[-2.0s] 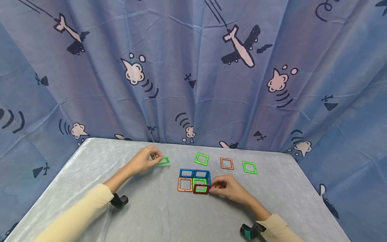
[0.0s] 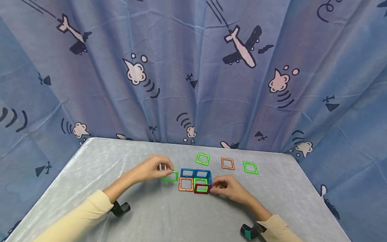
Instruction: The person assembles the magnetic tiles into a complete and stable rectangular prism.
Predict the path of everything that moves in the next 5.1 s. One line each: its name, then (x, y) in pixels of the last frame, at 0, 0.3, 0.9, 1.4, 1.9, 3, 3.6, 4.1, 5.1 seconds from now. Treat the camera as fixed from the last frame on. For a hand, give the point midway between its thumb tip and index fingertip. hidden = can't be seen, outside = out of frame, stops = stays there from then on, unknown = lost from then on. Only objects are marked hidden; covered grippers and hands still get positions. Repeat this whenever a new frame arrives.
green square magnetic tile: (170, 177) (174, 180) (181, 187) (184, 188) (186, 187) stops
left hand: (180, 172) (184, 176) (190, 183) (193, 184) (195, 184) (190, 186) (187, 187) (187, 187) (181, 169)

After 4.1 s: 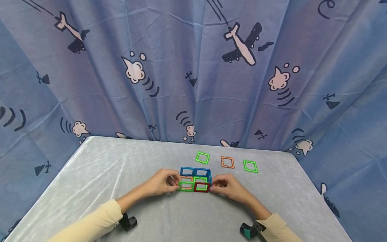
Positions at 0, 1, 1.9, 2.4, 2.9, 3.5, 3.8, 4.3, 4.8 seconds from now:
green square magnetic tile: (203, 157) (203, 157) (203, 157) (202, 157) (202, 158) (194, 154) (187, 153) (176, 157) (171, 161)
left hand: (187, 186) (181, 167) (204, 159) (208, 161) (206, 162) (198, 156) (191, 154) (181, 155) (176, 158)

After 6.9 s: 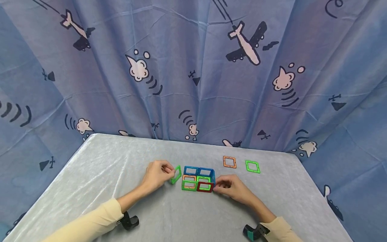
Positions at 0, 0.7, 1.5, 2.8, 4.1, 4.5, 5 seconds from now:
left hand: (181, 172) (186, 173) (190, 176) (191, 173) (189, 177) stops
right hand: (219, 187) (219, 188) (219, 187) (219, 187) (241, 172) (255, 167) (258, 169)

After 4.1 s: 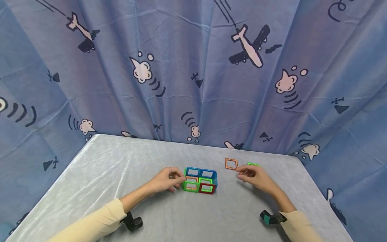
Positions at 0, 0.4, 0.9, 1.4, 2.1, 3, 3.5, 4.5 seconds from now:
green square magnetic tile: (255, 167) (255, 167) (255, 167) (255, 169) (255, 169) (245, 169) (233, 167) (214, 174)
right hand: (243, 174) (257, 169) (260, 171) (261, 173) (261, 173) (251, 173) (241, 173) (221, 180)

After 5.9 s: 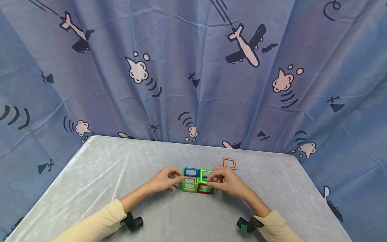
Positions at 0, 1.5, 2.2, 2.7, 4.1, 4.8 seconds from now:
right hand: (213, 184) (214, 183) (213, 183) (213, 183) (241, 170) (243, 166)

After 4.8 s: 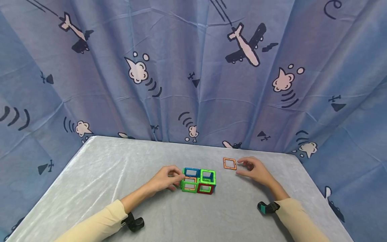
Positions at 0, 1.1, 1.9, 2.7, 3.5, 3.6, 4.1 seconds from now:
orange square magnetic tile: (230, 163) (229, 163) (230, 163) (226, 162) (218, 164) (216, 164) (203, 168)
right hand: (243, 166) (238, 168) (239, 167) (234, 166) (227, 168) (224, 169) (211, 174)

